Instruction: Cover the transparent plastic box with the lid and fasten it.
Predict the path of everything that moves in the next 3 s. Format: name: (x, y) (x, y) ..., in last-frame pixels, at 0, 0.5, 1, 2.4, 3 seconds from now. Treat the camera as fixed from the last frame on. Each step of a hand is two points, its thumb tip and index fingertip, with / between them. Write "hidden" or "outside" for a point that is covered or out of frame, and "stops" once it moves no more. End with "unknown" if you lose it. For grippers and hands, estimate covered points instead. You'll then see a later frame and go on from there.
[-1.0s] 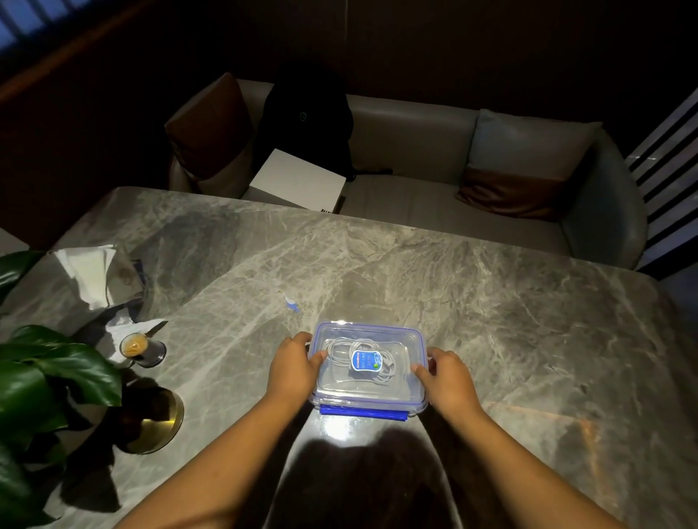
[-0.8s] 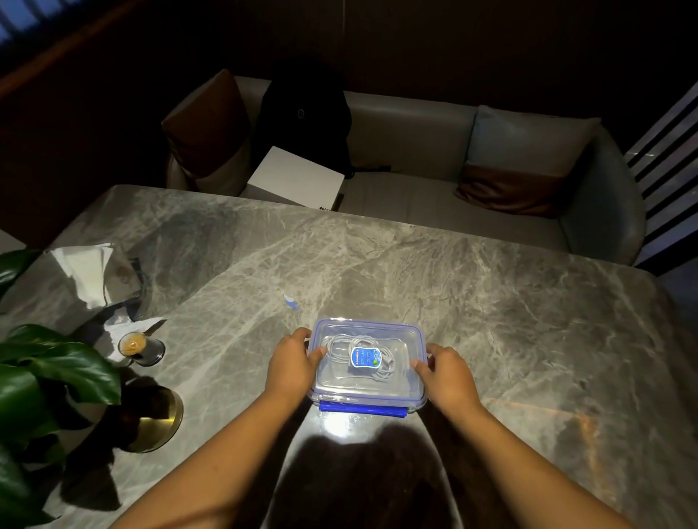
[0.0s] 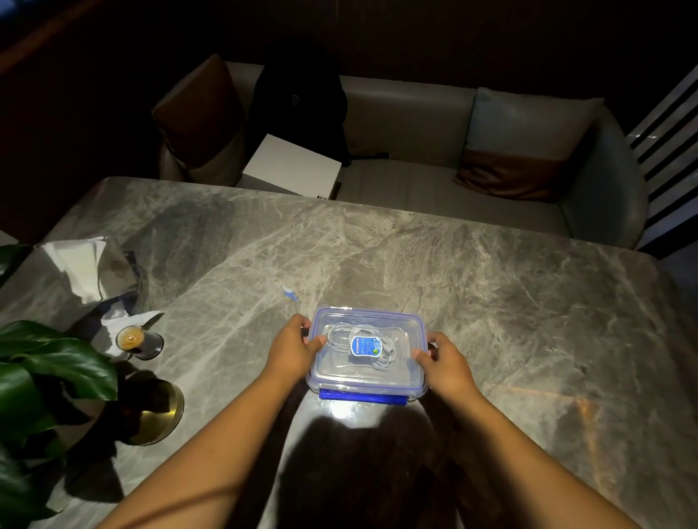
transparent plastic box with blue-clip lid: (366, 354) (378, 352) (395, 355) (405, 357) (407, 358)
left hand: (323, 337)/(311, 332) (333, 353)/(321, 364) (376, 387)/(369, 402) (378, 364)/(354, 357) (380, 363)/(376, 339)
right hand: (416, 351)/(420, 343) (421, 353)/(428, 360) (412, 364)/(436, 368) (423, 365)/(442, 372) (435, 376)/(446, 351)

